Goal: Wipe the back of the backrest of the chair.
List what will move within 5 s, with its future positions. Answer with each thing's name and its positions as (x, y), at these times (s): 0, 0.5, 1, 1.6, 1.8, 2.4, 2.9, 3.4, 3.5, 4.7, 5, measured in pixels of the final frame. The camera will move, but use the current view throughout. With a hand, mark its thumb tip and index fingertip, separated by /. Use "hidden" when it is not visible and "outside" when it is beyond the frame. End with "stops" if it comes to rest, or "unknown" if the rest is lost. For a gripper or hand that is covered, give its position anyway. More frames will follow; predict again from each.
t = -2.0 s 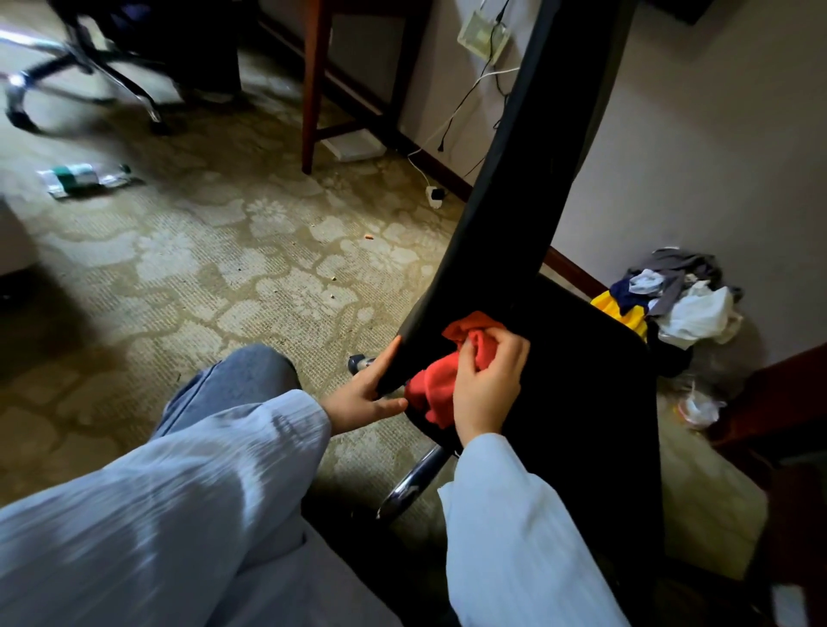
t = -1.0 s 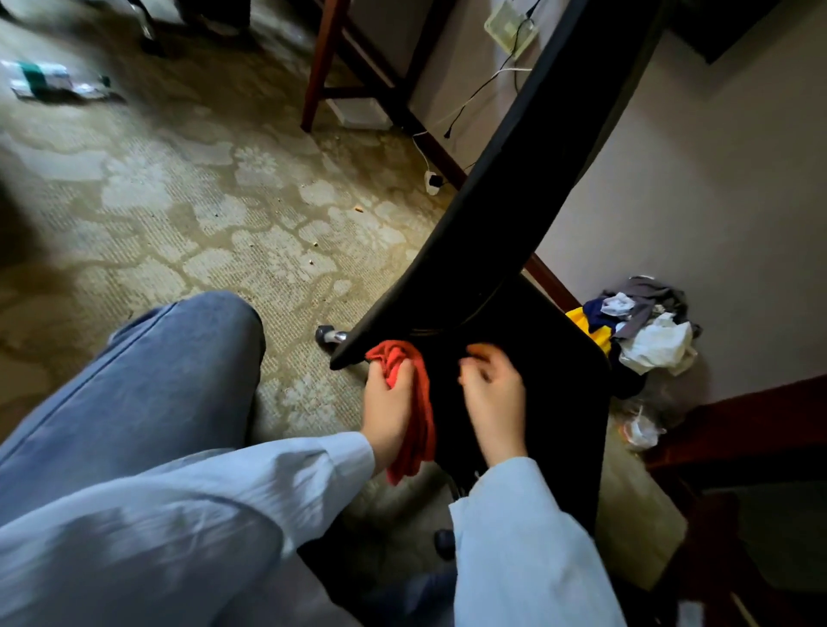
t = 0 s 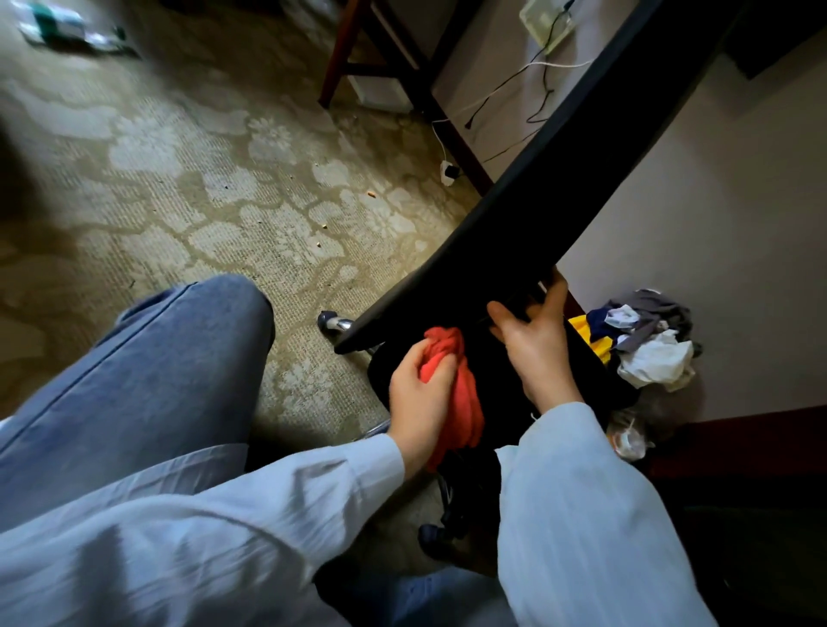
red cloth: (460, 398) (461, 376) (498, 388) (548, 325) (576, 253) (607, 145) (560, 240) (463, 209) (495, 288) outside outside
black swivel office chair: (498, 271) (498, 269) (510, 268) (530, 223) (542, 202) (553, 251) (538, 281) (555, 252) (554, 259) (569, 230) (569, 231)
left hand: (452, 353)/(449, 345) (427, 333)/(422, 323) (484, 336)/(485, 336) (573, 271)/(573, 258) (583, 259)/(592, 223) (599, 168)/(620, 107) (559, 248)/(567, 219) (555, 248)/(595, 213) (585, 227)/(612, 199) outside outside
right hand: (490, 302)/(532, 261) (493, 305)/(531, 268) (508, 337)/(533, 262) (532, 280)/(514, 271) (514, 316)/(519, 272) (562, 254)/(608, 185) (548, 263)/(586, 189) (550, 255)/(568, 202) (551, 261)/(573, 199) (632, 134)/(690, 27) (702, 71)/outside

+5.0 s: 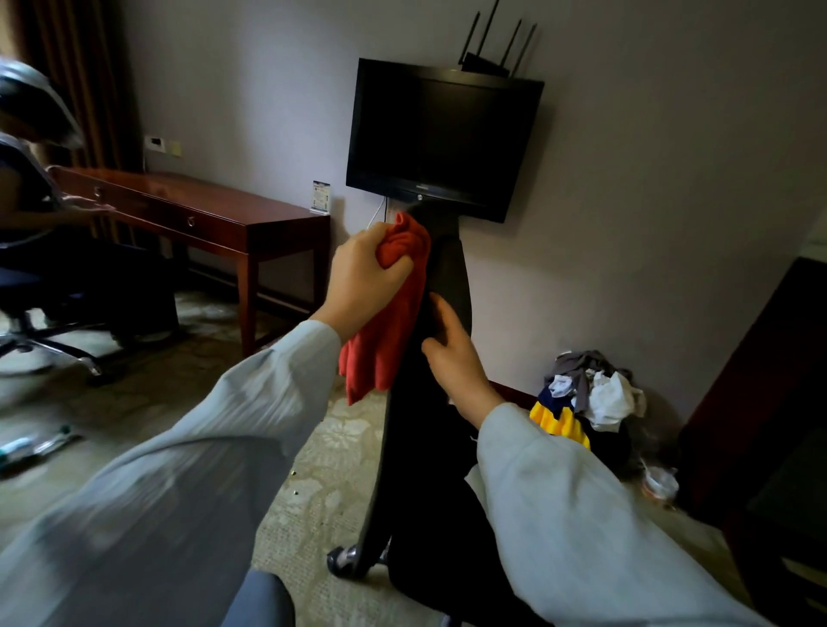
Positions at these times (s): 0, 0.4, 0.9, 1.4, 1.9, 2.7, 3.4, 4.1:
red cloth: (388, 313) (454, 402) (565, 360) (577, 366) (636, 448) (518, 341) (447, 319) (476, 304)
black swivel office chair: (426, 420) (447, 496) (533, 481) (604, 493) (576, 468) (562, 466) (567, 455) (576, 451)
left hand: (407, 254)/(402, 250) (486, 329)/(488, 287) (607, 266)/(598, 246) (616, 256)/(606, 233) outside (556, 255)/(547, 221) (461, 263)/(464, 233) (490, 292)/(464, 270)
right hand: (425, 341)/(424, 290) (509, 318)/(496, 275) (751, 398)/(734, 342) (797, 412)/(803, 359) outside (709, 352)/(713, 319) (651, 359)/(671, 307) (655, 366)/(665, 311)

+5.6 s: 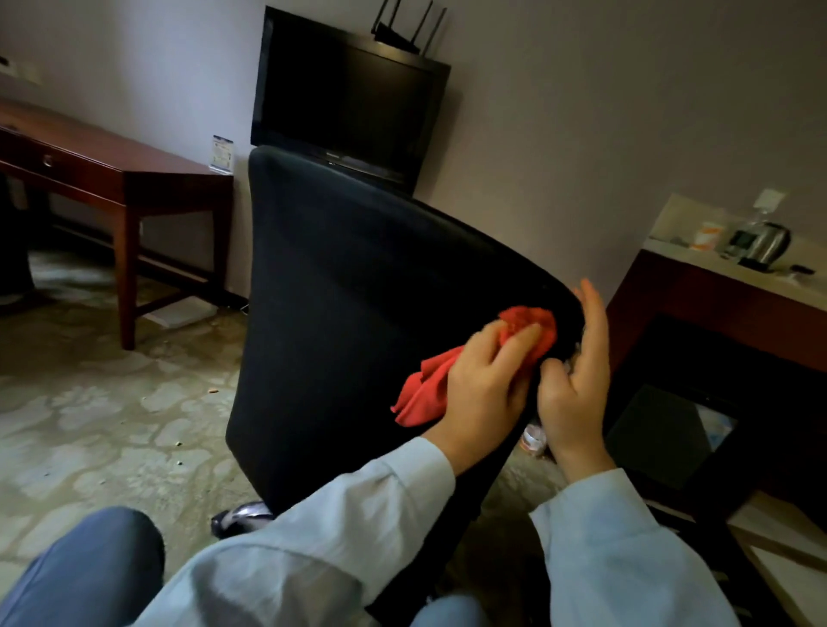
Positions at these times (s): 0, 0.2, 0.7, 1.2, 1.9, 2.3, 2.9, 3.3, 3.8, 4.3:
red cloth: (446, 372) (473, 309) (483, 239) (513, 313) (414, 320) (337, 349) (407, 354) (485, 383) (344, 344) (446, 345)
black swivel office chair: (388, 368) (379, 367) (372, 359) (374, 355) (371, 347) (381, 350) (360, 346) (380, 342) (403, 355) (398, 335)
left hand: (525, 353)/(532, 319) (466, 311)/(470, 286) (497, 263)/(499, 238) (512, 324)/(522, 305) (419, 333)/(423, 309) (307, 286)/(293, 272) (425, 365)/(426, 343) (488, 392)/(496, 369) (342, 297)/(344, 295) (446, 354)/(448, 336)
right hand: (542, 356)/(574, 280) (548, 352)/(587, 285) (518, 346)/(560, 284) (512, 379)/(533, 308) (460, 383)/(520, 333) (419, 375)/(471, 327) (447, 368)/(471, 327) (498, 390)/(516, 352) (441, 371)/(449, 326) (465, 372)/(474, 339)

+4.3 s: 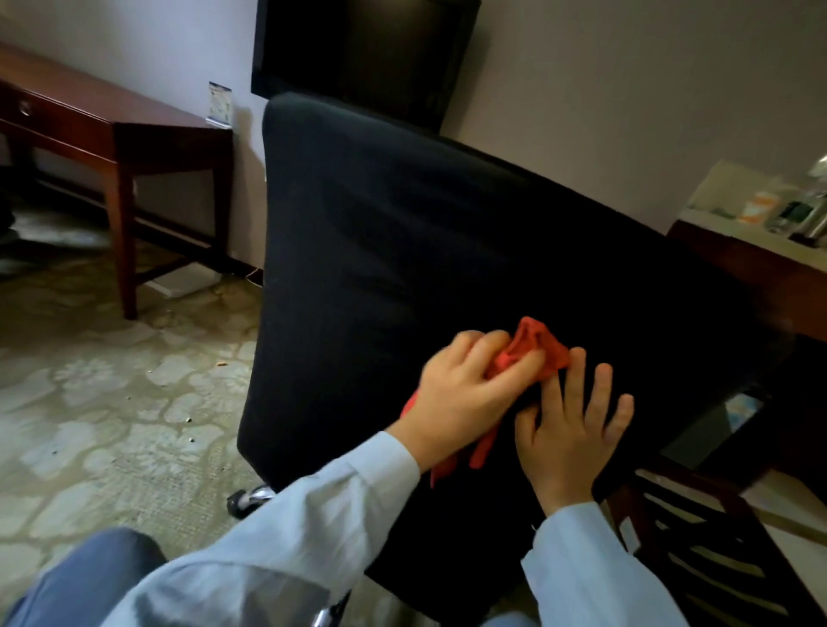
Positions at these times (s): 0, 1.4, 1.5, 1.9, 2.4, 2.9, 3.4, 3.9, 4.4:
red cloth: (523, 356) (318, 279) (347, 304) (422, 255) (418, 279) (531, 451) (425, 482) (388, 541) (292, 416)
black swivel office chair: (446, 330) (469, 366) (468, 364) (476, 372) (487, 377) (488, 369) stops
left hand: (520, 364)/(531, 347) (344, 221)/(327, 202) (387, 236)/(377, 217) (418, 267)/(428, 246) (449, 232)/(439, 212) (546, 374)/(553, 358) (403, 410)/(402, 408) (381, 525)/(389, 507) (276, 367)/(261, 371)
right hand: (541, 386)/(554, 345) (557, 399)/(576, 350) (559, 401)/(580, 350) (582, 409)/(605, 363) (598, 411)/(615, 359) (560, 431)/(562, 395) (470, 443)/(460, 435) (413, 437)/(400, 451) (369, 442)/(363, 440)

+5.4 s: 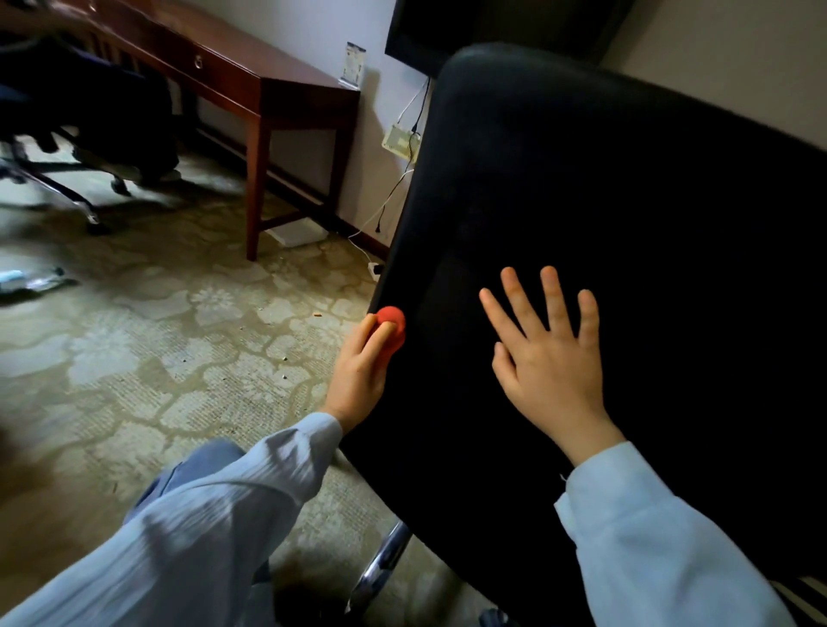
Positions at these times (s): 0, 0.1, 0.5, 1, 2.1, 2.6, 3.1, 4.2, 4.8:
red cloth: (390, 331) (376, 340) (396, 259) (472, 422) (519, 442) (421, 309) (466, 372) (537, 431) (540, 360)
black swivel office chair: (588, 343) (587, 335) (576, 318) (565, 318) (566, 325) (535, 334) (507, 331) (492, 341) (489, 364)
left hand: (386, 350)/(390, 320) (378, 335)/(378, 311) (401, 259)/(390, 228) (474, 433)/(478, 394) (518, 467)/(531, 421) (430, 318)/(423, 284) (465, 412)/(471, 355) (525, 448)/(556, 419) (524, 378)/(571, 367)
right hand: (506, 336)/(495, 281) (487, 329)/(478, 283) (488, 401)/(489, 356) (519, 425)/(510, 379) (547, 499)/(542, 468) (550, 482)/(522, 436) (493, 446)/(454, 406) (522, 432)/(578, 354) (523, 431)/(568, 349)

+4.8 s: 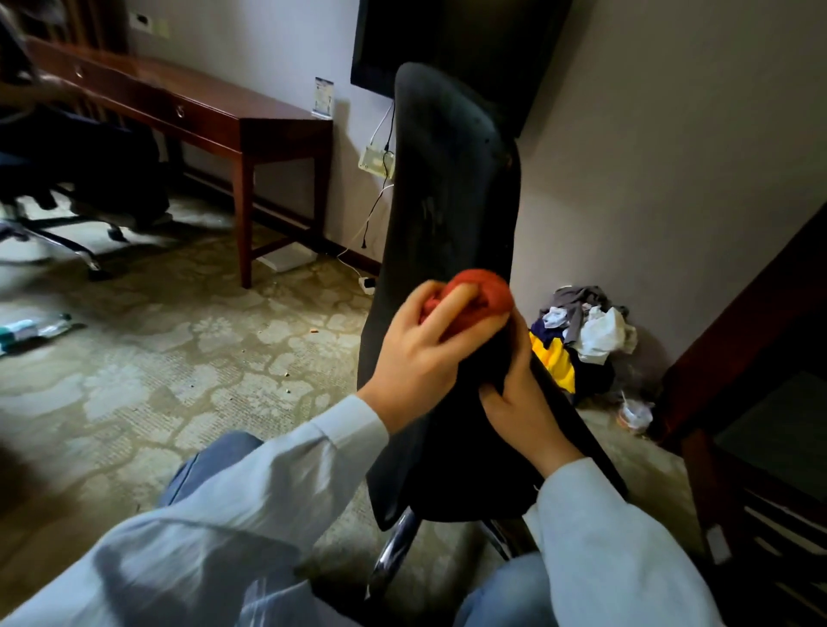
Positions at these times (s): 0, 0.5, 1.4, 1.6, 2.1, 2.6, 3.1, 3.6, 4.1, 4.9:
red cloth: (472, 304) (390, 377) (389, 344) (404, 353) (380, 343) (438, 384) (472, 371) (362, 332) (432, 375) (363, 379)
black swivel office chair: (452, 330) (445, 329) (437, 276) (439, 270) (459, 274) (486, 296) (509, 314) (514, 309) (499, 313) (451, 311)
left hand: (461, 320)/(496, 306) (385, 368)/(398, 340) (397, 356)/(388, 323) (411, 371)/(408, 333) (387, 348)/(386, 331) (448, 399)/(446, 361) (459, 379)/(486, 366) (365, 334)/(359, 314) (441, 392)/(434, 357) (365, 384)/(366, 364)
right hand: (479, 374)/(501, 299) (452, 403)/(465, 340) (422, 410)/(413, 363) (425, 406)/(421, 366) (440, 415)/(433, 387) (489, 449)/(480, 416) (504, 448)/(498, 407) (474, 415)/(462, 374) (468, 415)/(456, 379) (396, 397)/(399, 374)

